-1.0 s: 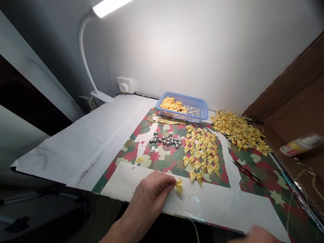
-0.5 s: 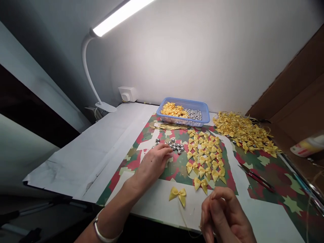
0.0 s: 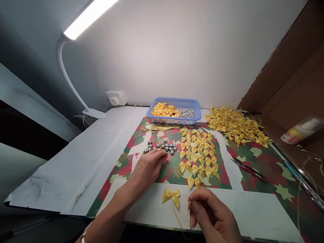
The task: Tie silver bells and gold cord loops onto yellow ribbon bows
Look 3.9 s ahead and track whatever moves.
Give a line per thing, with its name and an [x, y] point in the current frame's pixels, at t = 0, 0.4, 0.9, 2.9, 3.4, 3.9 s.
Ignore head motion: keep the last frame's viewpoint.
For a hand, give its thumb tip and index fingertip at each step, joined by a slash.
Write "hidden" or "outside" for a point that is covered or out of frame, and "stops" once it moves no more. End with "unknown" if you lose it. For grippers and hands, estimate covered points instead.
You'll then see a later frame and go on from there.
small silver bell: hidden [170, 193] [171, 197] [170, 201] [172, 203] [172, 203]
sewing needle with yellow thread: [189, 205] [180, 201] [177, 203] hidden hidden [189, 211]
left hand: [167, 158]/[170, 161] [173, 193]/[175, 190] [174, 198]/[174, 196] [170, 200]/[175, 190] [166, 190]/[176, 188] [168, 194]/[173, 196]
right hand: [193, 198]/[187, 205] [186, 202]/[180, 210] [183, 207]/[177, 216] unknown

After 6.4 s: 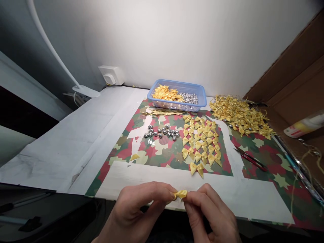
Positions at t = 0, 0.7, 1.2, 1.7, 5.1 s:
yellow ribbon bow: [180, 194] [181, 196] [183, 194] [184, 192] [177, 208]
sewing needle with yellow thread: hidden hidden hidden [180, 184] [223, 168]
left hand: [166, 198]/[180, 204] [171, 200]/[178, 200] [171, 200]/[185, 206] [174, 199]/[187, 207] [177, 201]/[175, 212]

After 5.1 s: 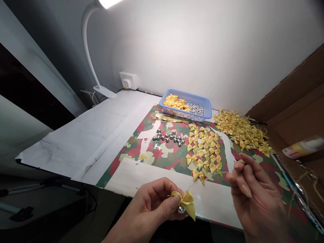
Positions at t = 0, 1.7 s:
left hand: [186, 194]/[182, 205] [185, 201]/[182, 177]
right hand: [245, 164]/[242, 157] [200, 194]/[188, 206]

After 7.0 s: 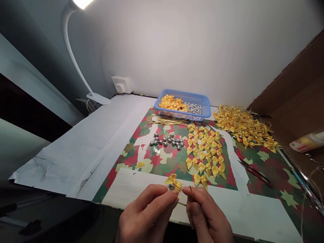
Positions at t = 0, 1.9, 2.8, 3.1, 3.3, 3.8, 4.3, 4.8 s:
gold cord loop: [182, 204] [178, 204] [181, 214] [181, 217] stops
left hand: [167, 201]/[178, 196] [166, 208]/[177, 204] [182, 204]/[179, 219] [181, 206]/[179, 221] [181, 204]/[180, 220] [180, 213]/[183, 223] [179, 210]/[182, 223] [178, 213]/[180, 223]

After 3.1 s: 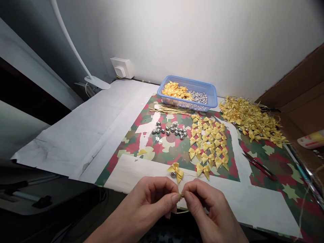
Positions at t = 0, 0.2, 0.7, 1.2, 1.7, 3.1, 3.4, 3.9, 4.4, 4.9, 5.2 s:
gold cord loop: [182, 204] [182, 204] [181, 206] [181, 204] [182, 203] [184, 202] [183, 202] [181, 196] stops
left hand: [182, 193]/[180, 207] [183, 192]/[181, 207] [181, 200]/[183, 209] [180, 197]/[182, 209] [179, 200]/[181, 209] [183, 196]/[182, 197] [176, 193]/[174, 209] [171, 193]/[177, 207] [172, 195]/[182, 204] [174, 199]/[184, 199] [172, 197]/[183, 206]
right hand: [186, 191]/[185, 209] [187, 193]/[186, 209] [188, 195]/[187, 211] [188, 196]/[183, 206] [191, 196]/[185, 205] [193, 195]/[186, 202] [193, 195]/[186, 202] [191, 196]/[182, 197] [193, 196]/[184, 201] [191, 197]/[182, 197] [192, 198]/[180, 197]

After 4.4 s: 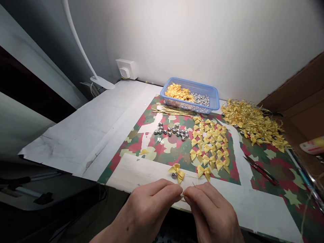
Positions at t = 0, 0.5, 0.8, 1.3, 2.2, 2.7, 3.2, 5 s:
yellow ribbon bow: [177, 171] [177, 171] [177, 171] [177, 171] [177, 171] [176, 174] [177, 182] [184, 183]
gold cord loop: [183, 199] [183, 200] [182, 198] [182, 195] [176, 188] [174, 194] [172, 201] [185, 189]
sewing needle with yellow thread: [193, 184] [194, 185] [193, 186] hidden hidden hidden hidden [189, 189]
left hand: [173, 195]/[183, 204] [175, 199]/[185, 199] [172, 197]/[184, 207] [173, 192]/[179, 202] [170, 180]/[173, 192] [173, 186]/[172, 195] [173, 190]/[175, 199] [183, 184]/[182, 190]
right hand: [193, 196]/[184, 201] [192, 198]/[183, 197] [192, 198]/[181, 197] [191, 197]/[184, 192] [191, 179]/[184, 179] [190, 177]/[181, 177] [192, 190]/[180, 183] [198, 196]/[191, 194]

